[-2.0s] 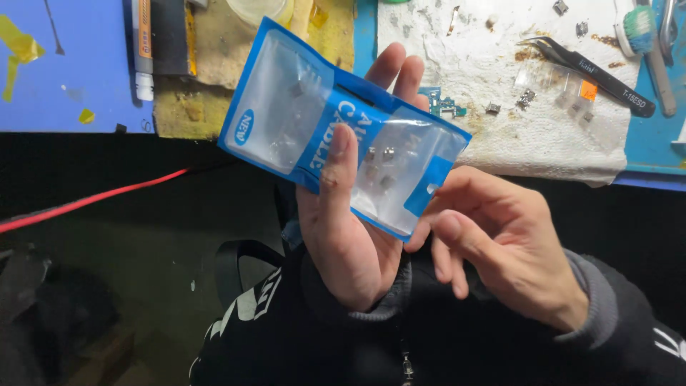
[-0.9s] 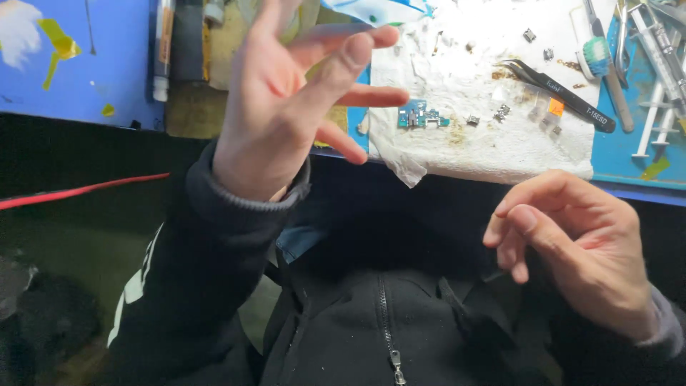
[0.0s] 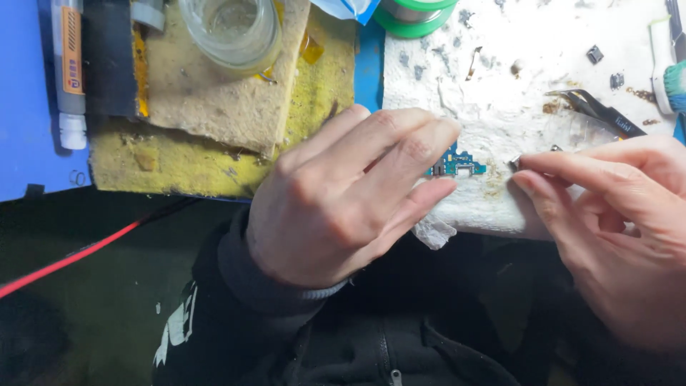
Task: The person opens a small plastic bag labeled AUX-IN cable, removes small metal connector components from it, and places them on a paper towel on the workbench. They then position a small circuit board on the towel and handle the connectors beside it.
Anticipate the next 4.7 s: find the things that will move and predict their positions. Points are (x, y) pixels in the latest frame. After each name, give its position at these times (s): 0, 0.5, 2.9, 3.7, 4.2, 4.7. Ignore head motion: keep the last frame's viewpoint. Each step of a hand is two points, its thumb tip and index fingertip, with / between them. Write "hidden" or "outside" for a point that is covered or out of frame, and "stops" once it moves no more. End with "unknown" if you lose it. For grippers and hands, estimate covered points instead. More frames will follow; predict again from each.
small blue circuit board: (452, 163) (447, 158) (462, 164) (468, 160) (459, 165) (461, 158)
left hand: (446, 187)/(448, 128) (441, 185)/(440, 133) (453, 181)/(469, 128) (451, 170)/(468, 123) (449, 178)/(465, 125) (455, 177)/(456, 125)
right hand: (527, 183)/(536, 155) (515, 175)/(526, 150) (650, 75)/(646, 45) (620, 101)/(624, 81) (676, 192)/(674, 184) (544, 195)/(552, 167)

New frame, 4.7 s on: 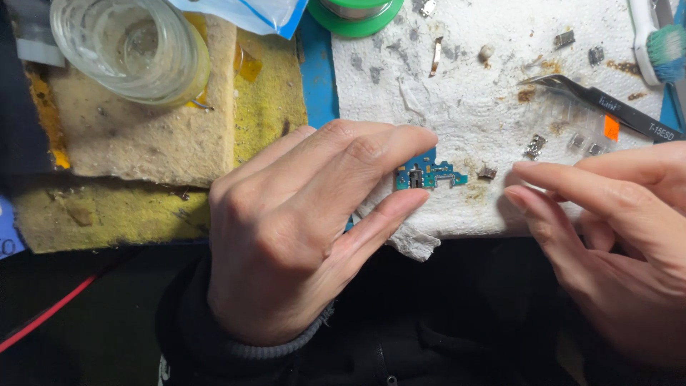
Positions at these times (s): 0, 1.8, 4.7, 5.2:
small blue circuit board: (428, 174) hidden hidden (443, 174)
right hand: (523, 195)/(528, 167) (502, 195)/(490, 179) (480, 228)/(470, 198) (515, 244)/(511, 233)

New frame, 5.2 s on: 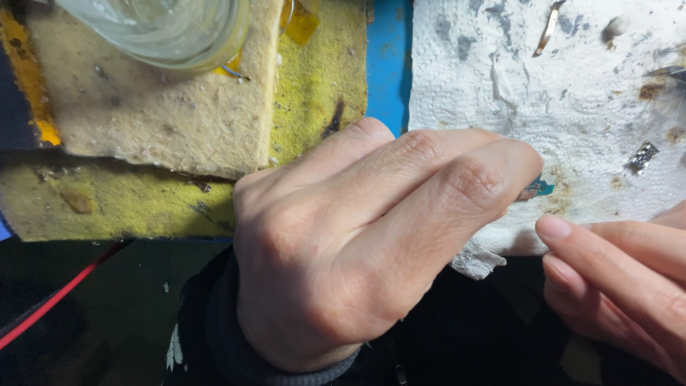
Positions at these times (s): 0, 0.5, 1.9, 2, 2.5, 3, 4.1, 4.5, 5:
small blue circuit board: (536, 189) hidden (540, 199) (543, 199) (541, 204) (596, 206) (644, 207) (662, 215) (636, 210)
left hand: (454, 245)/(493, 180) (475, 258)/(506, 184) (458, 245)/(509, 186) (464, 247)/(507, 185) (481, 219)/(522, 179) (554, 210)/(606, 162) (599, 210)/(639, 168) (633, 237)/outside (586, 204)/(664, 155)
right hand: (574, 251)/(572, 238) (544, 246)/(546, 227) (547, 255)/(542, 226) (540, 251)/(544, 230) (544, 275)/(548, 254) outside outside outside outside

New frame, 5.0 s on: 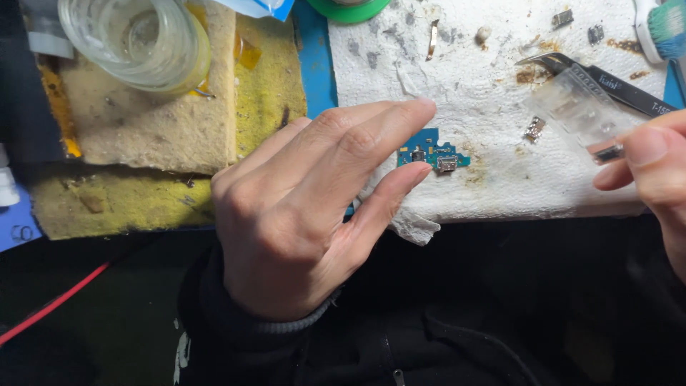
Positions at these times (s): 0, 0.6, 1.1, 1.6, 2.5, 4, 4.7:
blue AUX-IN cable plastic bag: (257, 6) (257, 6) (257, 6) (257, 6) (257, 6) hidden (474, 241)
small blue circuit board: (430, 153) (428, 155) (412, 152) (418, 158) (422, 165) (391, 214) hidden
small metal USB connector: (446, 164) (446, 164) (436, 165) (456, 174) (490, 190) (490, 190) hidden
clear plastic strip with orange sticker: (579, 110) (578, 79) (554, 116) stops
left hand: (419, 161)/(417, 116) (412, 155)/(408, 125) (404, 156)/(397, 126) (401, 159)/(396, 126) (395, 159)/(394, 121) unknown
right hand: (641, 138)/(617, 159) (628, 150)/(632, 131) (457, 170)/(451, 139) (489, 182)/(474, 177) (657, 206)/(668, 190) (580, 271)/(598, 234) (536, 262)/(465, 265)

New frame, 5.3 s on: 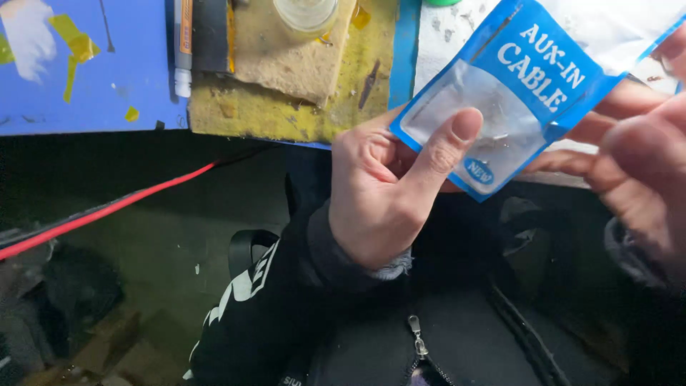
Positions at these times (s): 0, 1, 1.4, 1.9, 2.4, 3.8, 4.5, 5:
blue AUX-IN cable plastic bag: (536, 70) (527, 81) (521, 86) (520, 91) (512, 100) (504, 107) (510, 87) (389, 183)
left hand: (468, 128)/(484, 123) (499, 130)/(515, 128) (484, 118)/(500, 135) (476, 103)/(485, 135) (479, 137)/(475, 108) (484, 141)/(483, 104) (500, 196)/(407, 41) (452, 222)/(394, 115)
right hand: (611, 120)/(569, 59) (556, 94)/outside (559, 105)/(544, 68) (556, 120)/(539, 112) (529, 129)/(550, 8) (501, 166)/(491, 98) (521, 128)/(543, 78) (457, 241)/(460, 208)

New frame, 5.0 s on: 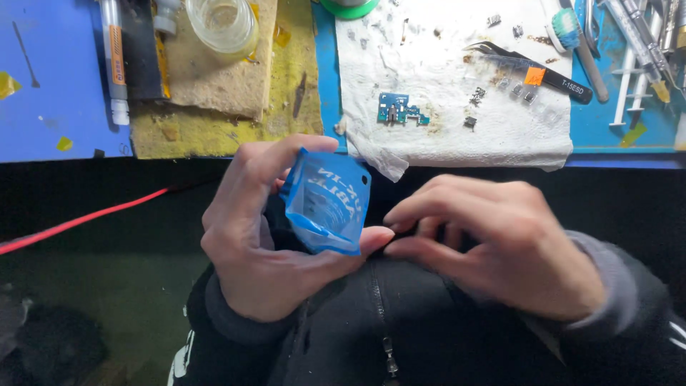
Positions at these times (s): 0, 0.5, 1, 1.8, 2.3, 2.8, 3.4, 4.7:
blue AUX-IN cable plastic bag: (327, 202) (389, 187) (390, 180) (403, 176) (400, 181) (400, 183) (403, 178) (378, 230)
small metal USB connector: (469, 122) (467, 122) (487, 126) (491, 163) hidden hidden hidden hidden
clear plastic strip with orange sticker: (514, 72) (514, 72) (514, 72) (514, 72) (514, 72) (514, 86) (516, 126) (391, 236)
left hand: (389, 232)/(316, 139) (407, 202)/(388, 118) (404, 195)/(385, 114) (412, 206)/(396, 112) (410, 209)/(400, 108) (413, 201)/(396, 115) (412, 208)/(403, 104) (431, 265)/(376, 144)
right hand: (399, 249)/(396, 218) (477, 127)/(480, 109) (504, 141)/(511, 116) (514, 162)/(506, 152) (535, 145)/(520, 143) (534, 121)/(548, 75) (570, 131)/(560, 117) (566, 121)/(575, 103)

